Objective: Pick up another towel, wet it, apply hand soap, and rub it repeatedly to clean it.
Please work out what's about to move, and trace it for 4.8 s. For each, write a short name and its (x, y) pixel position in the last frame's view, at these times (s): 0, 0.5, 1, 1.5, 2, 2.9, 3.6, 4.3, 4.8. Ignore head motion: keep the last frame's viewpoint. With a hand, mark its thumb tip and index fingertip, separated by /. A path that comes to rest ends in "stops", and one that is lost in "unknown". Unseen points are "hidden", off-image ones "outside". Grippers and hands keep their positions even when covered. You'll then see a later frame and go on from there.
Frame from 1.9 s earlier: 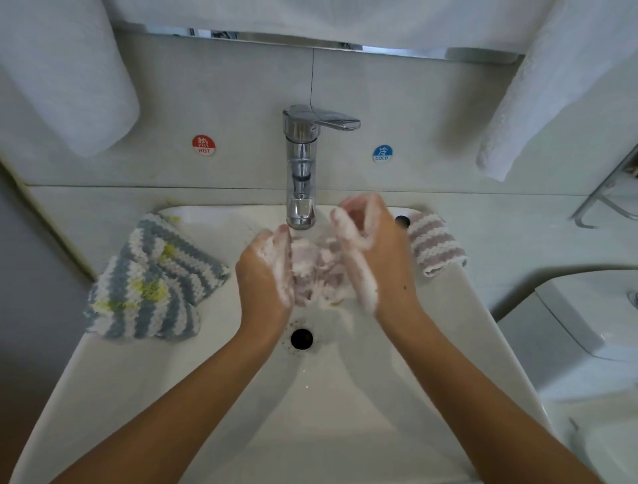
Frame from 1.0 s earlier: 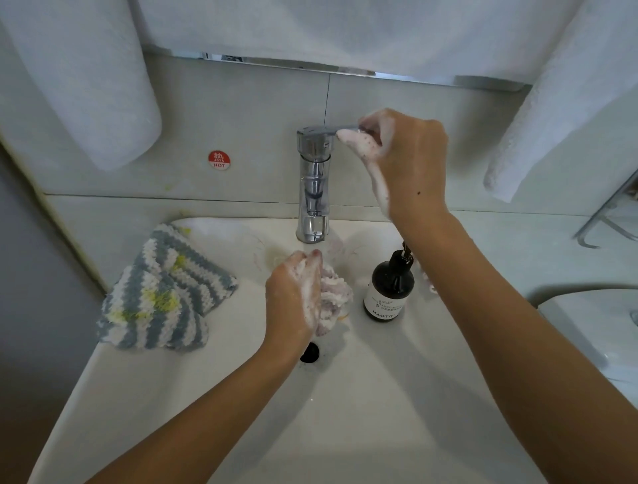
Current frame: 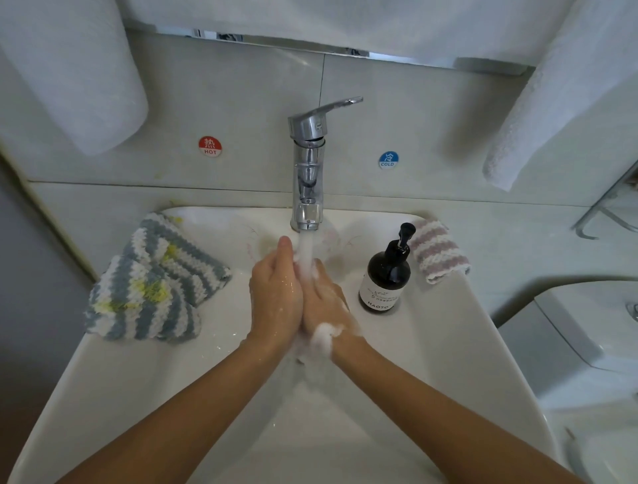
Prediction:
pink and white striped towel: (308, 269) (323, 260) (312, 258) (309, 266) (311, 268) (313, 271) (313, 264) (308, 266) hidden
left hand: (284, 236)/(312, 265) (315, 251)/(321, 259) (302, 248)/(310, 251) (278, 245)/(295, 264) (306, 254)/(319, 264) (305, 243)/(314, 254) (289, 228)/(304, 245) (299, 256)/(293, 237) (305, 253)/(316, 272)
right hand: (291, 257)/(285, 275) (327, 245)/(311, 242) (316, 245)/(300, 248) (302, 261)/(300, 251) (313, 248)/(304, 264) (314, 249)/(314, 239) (312, 275)/(309, 245) (309, 253)/(300, 253) (316, 249)/(303, 278)

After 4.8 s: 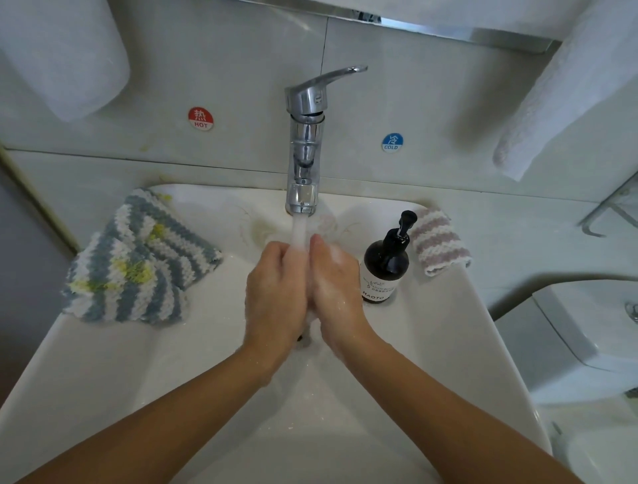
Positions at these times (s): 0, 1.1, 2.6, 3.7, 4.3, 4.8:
pink and white striped towel: hidden (306, 251) (302, 256) (320, 275) (308, 253) (309, 255)
left hand: (298, 238)/(309, 258) (285, 230)/(284, 229) (288, 233)/(302, 257) (310, 240)/(308, 244) (293, 241)/(287, 241) (283, 239)/(306, 258)
right hand: (310, 235)/(295, 264) (319, 238)/(321, 223) (297, 245)/(294, 272) (322, 246)/(316, 259) (296, 239)/(297, 244) (295, 245)/(278, 271)

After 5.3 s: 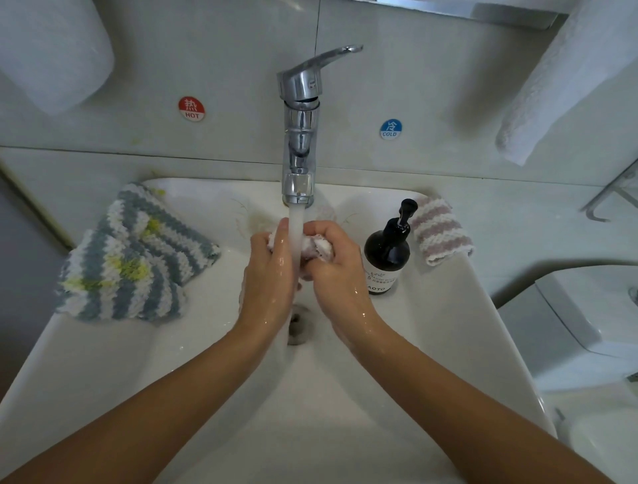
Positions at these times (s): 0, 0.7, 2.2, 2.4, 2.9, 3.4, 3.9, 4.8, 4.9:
pink and white striped towel: (308, 250) (295, 248) (307, 248) (306, 246) (302, 249) (290, 245) (290, 265) (293, 248) (294, 251)
left hand: (288, 217)/(298, 237) (297, 247)/(275, 216) (289, 225)/(300, 236) (289, 226)/(307, 243) (298, 229)/(294, 230) (273, 229)/(275, 222) (270, 224)/(294, 243) (299, 232)/(301, 245) (285, 226)/(296, 247)
right hand: (304, 261)/(292, 235) (291, 234)/(289, 233) (300, 246)/(296, 221) (294, 229)/(292, 232) (300, 229)/(295, 241) (285, 238)/(285, 226) (289, 227)/(290, 254) (292, 227)/(300, 256) (288, 224)/(289, 249)

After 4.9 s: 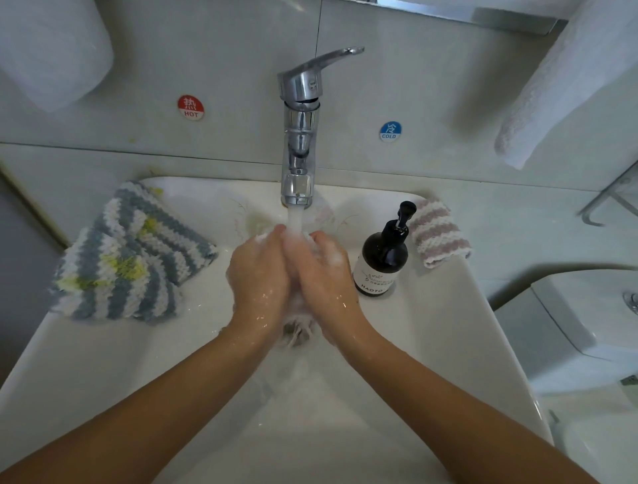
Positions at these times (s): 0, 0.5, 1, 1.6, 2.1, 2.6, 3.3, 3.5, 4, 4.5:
pink and white striped towel: (292, 251) (307, 249) (293, 246) (291, 240) (283, 250) (283, 249) (293, 253) (295, 260) (304, 249) (304, 261)
left hand: (283, 226)/(295, 248) (302, 223)/(292, 224) (285, 227)/(299, 234) (278, 219)/(284, 223) (256, 217)/(288, 248) (253, 207)/(260, 215) (285, 216)/(280, 217) (289, 221)/(296, 238) (299, 234)/(298, 229) (300, 222)/(307, 245)
right hand: (287, 225)/(287, 250) (313, 232)/(308, 223) (295, 236)/(298, 252) (291, 228)/(286, 244) (271, 225)/(264, 248) (283, 256)/(287, 223) (288, 234)/(283, 238) (290, 226)/(281, 250) (296, 243)/(301, 234) (300, 224)/(293, 235)

